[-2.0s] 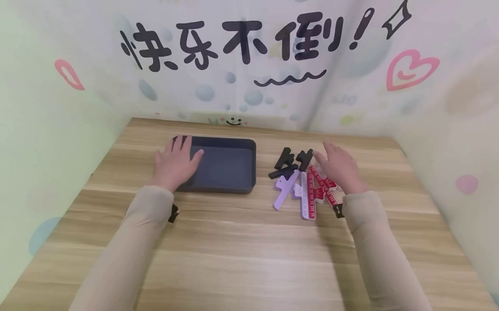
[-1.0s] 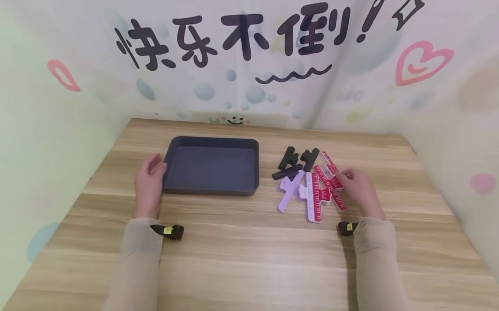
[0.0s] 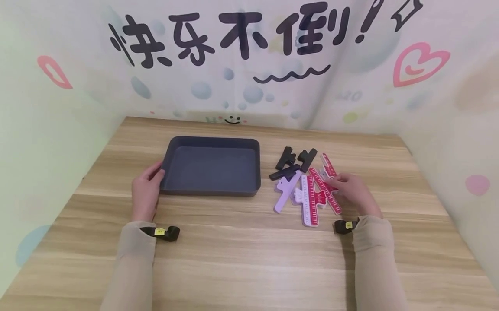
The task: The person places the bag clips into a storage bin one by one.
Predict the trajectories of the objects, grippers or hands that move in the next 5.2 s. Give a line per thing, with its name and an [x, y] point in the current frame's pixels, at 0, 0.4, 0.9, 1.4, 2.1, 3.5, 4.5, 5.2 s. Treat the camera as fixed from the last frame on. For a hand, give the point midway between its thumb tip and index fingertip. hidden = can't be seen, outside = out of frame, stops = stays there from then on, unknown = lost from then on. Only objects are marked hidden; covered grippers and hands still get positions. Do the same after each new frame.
red bag clip with white print: [327, 190] [327, 189] [325, 185] [331, 179] [326, 167] [276, 165] [261, 165] [252, 166]
right hand: [327, 184] [329, 183] [331, 179] [337, 175] [332, 164] [284, 167] [270, 165] [260, 167]

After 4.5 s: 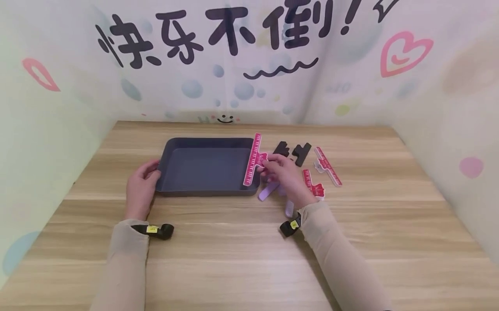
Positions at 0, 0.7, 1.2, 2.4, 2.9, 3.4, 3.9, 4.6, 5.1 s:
red bag clip with white print: [254, 160] [245, 161] [245, 165] [245, 171] stops
right hand: [263, 160] [254, 162] [252, 160] [247, 171] [247, 171] [251, 167] [264, 161] [280, 169] [276, 178]

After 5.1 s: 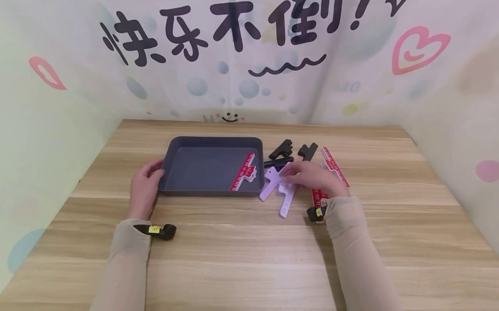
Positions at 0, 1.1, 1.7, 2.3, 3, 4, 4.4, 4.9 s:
pale lilac bag clip with white print: [287, 194] [286, 194] [287, 192] [281, 185] [278, 180] [262, 184] [253, 182] [251, 183]
right hand: [281, 178] [281, 185] [285, 180] [287, 172] [284, 172] [269, 179] [261, 176] [256, 173]

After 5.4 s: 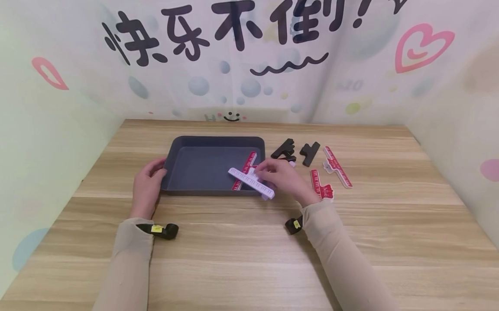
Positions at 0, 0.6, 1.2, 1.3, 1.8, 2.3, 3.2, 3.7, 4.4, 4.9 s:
pale lilac bag clip with white print: [252, 181] [250, 181] [244, 175] [244, 174] [246, 170] [247, 170] [244, 170] [243, 170] [242, 170] [238, 169]

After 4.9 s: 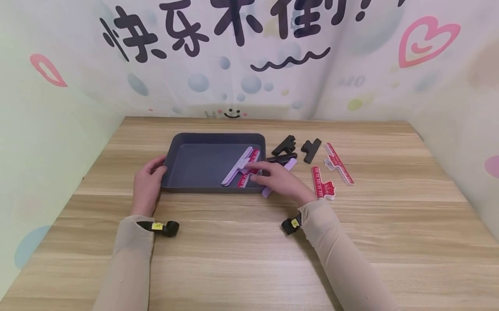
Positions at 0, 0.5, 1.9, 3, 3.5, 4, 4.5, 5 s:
plain purple bag clip: [278, 178] [278, 178] [278, 178] [277, 179] [278, 180] [278, 183] [280, 182] [291, 180]
right hand: [248, 173] [252, 168] [274, 162] [271, 171] [272, 169] [275, 175] [277, 174] [289, 171]

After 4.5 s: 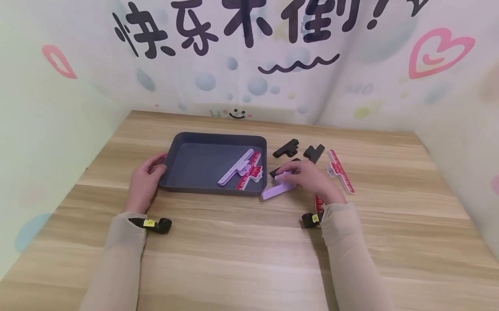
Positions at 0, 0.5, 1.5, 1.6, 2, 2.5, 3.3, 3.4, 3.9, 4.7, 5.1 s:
plain purple bag clip: [281, 186] [292, 184] [280, 177] [279, 175] [266, 168] [253, 169] [247, 163] [247, 162] [244, 163] stops
right hand: [279, 177] [291, 175] [282, 168] [281, 166] [272, 162] [262, 164] [256, 159] [255, 158] [252, 158] [249, 158] [248, 159]

